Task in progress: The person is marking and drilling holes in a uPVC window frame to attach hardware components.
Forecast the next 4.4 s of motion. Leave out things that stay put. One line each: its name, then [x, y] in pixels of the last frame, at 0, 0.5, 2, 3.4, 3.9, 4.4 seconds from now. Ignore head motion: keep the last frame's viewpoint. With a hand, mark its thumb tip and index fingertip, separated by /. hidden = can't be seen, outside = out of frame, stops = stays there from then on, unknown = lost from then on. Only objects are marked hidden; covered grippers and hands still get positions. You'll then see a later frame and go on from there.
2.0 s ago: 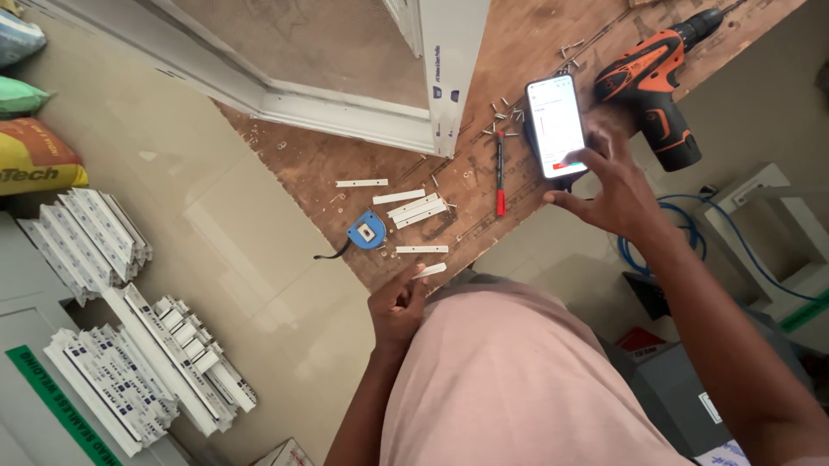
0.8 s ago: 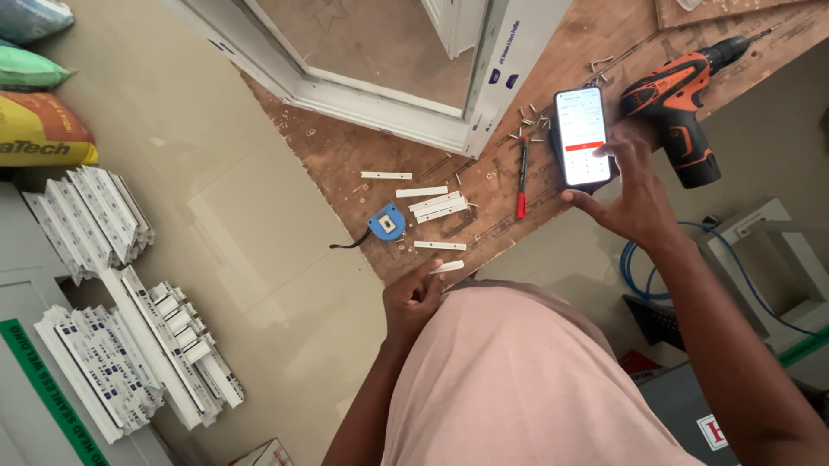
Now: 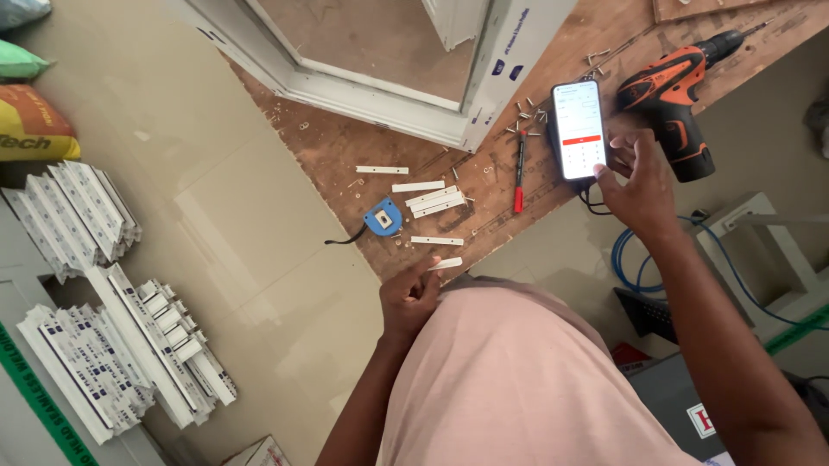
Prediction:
orange and black cordless drill: [668, 91] [668, 91] [668, 91] [670, 92] [689, 101] hidden
small white plastic strip: [444, 264] [445, 265] [444, 267] [395, 260] [313, 200] [310, 112]
left hand: [439, 274]/[434, 257] [439, 274]/[435, 257] [437, 276]/[434, 260] [396, 270]/[392, 254] [307, 210]/[307, 192] [295, 116]/[304, 93]
right hand: [597, 167]/[619, 143] [597, 167]/[619, 141] [598, 175]/[612, 139] [653, 136]/[706, 75] [671, 124]/[682, 104] [692, 314]/[702, 302]

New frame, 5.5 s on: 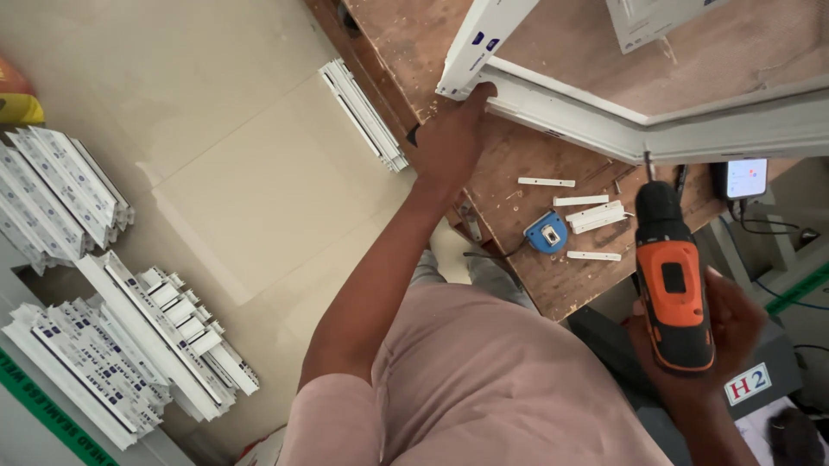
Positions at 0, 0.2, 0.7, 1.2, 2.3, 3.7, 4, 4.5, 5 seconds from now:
orange and black cordless drill: [671, 282] [666, 260] [672, 185] [652, 126] [609, 91] [577, 75] stops
small white plastic strip: hidden hidden [534, 119] [510, 114] [503, 113] [521, 120] stops
left hand: [478, 113]/[490, 89] [484, 117]/[493, 92] [491, 120]/[503, 92] [481, 126]/[495, 97] [482, 132]/[499, 96] [485, 122]/[496, 96] stops
right hand: [638, 306]/[717, 281] [636, 291]/[709, 260] [639, 224]/[689, 194] [630, 173]/[637, 145] [586, 126]/[625, 102] [563, 119]/[603, 81] [564, 119]/[609, 72] [566, 120]/[609, 74] [561, 115]/[607, 71]

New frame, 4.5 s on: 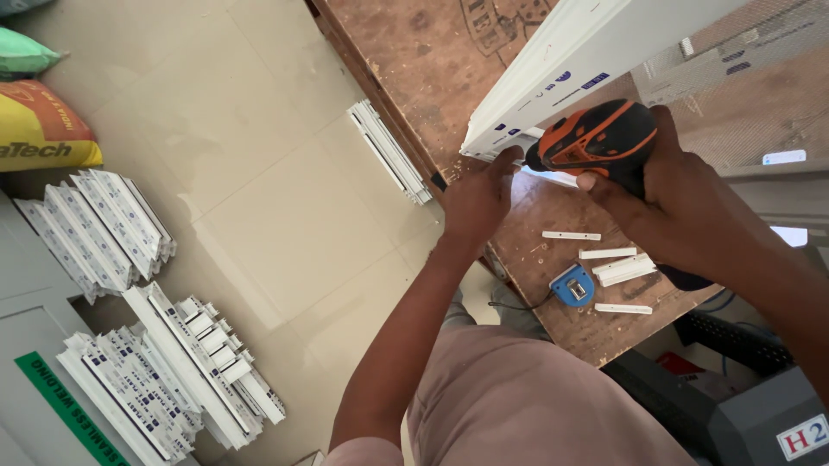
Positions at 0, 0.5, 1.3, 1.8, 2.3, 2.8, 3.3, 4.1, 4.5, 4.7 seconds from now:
orange and black cordless drill: [598, 146] [596, 149] [602, 148] [600, 147] [603, 149] [603, 148] [598, 151] [594, 155] [658, 212] [683, 279]
small white plastic strip: [549, 175] [547, 174] [549, 174] [546, 172] [550, 174] [549, 175] [545, 174] [539, 173] [524, 170] [526, 172]
left hand: [507, 175]/[518, 151] [505, 176]/[518, 150] [508, 175]/[520, 151] [508, 174]/[519, 150] [508, 173]/[521, 150] [507, 174]/[519, 151] [511, 174]/[517, 148] [506, 172]/[516, 149] [524, 188]/[500, 161] [553, 183]/[499, 163]
right hand: [587, 189]/[631, 141] [581, 186]/[629, 140] [591, 187]/[631, 139] [586, 187]/[625, 137] [590, 192]/[638, 141] [587, 192]/[632, 142] [583, 191]/[635, 143] [587, 195]/[628, 141] [648, 264]/[670, 223] [669, 315]/[670, 278]

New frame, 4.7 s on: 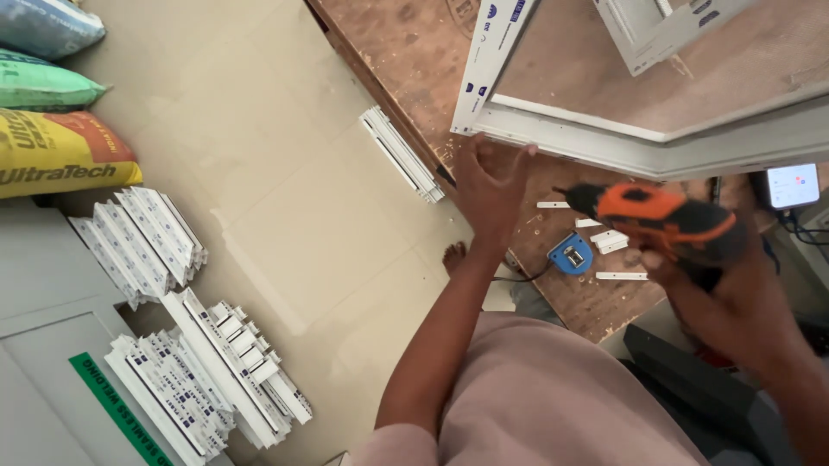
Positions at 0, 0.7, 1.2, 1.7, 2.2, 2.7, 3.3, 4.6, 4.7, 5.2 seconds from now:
orange and black cordless drill: [658, 223] [690, 254] [695, 252] [698, 254] [689, 254] [697, 256] [700, 255] [612, 293] [608, 293] [650, 274]
small white plastic strip: [508, 141] [490, 133] [495, 124] [486, 129] [489, 132] [488, 131] [492, 130] [466, 127] stops
left hand: [534, 149]/[482, 135] [522, 145]/[476, 118] [519, 152]/[479, 114] [507, 152]/[498, 121] [517, 141]/[495, 125] [501, 146]/[504, 118] [492, 147]/[506, 120] [487, 149]/[486, 112] [489, 164]/[489, 123] [535, 226]/[531, 195]
right hand: [646, 259]/[646, 224] [673, 283]/[666, 253] [678, 280]/[670, 251] [683, 283]/[673, 250] [670, 283]/[666, 256] [677, 284]/[674, 251] [683, 282]/[681, 251] [620, 335]/[644, 289] [615, 336]/[641, 291] [663, 319]/[680, 280]

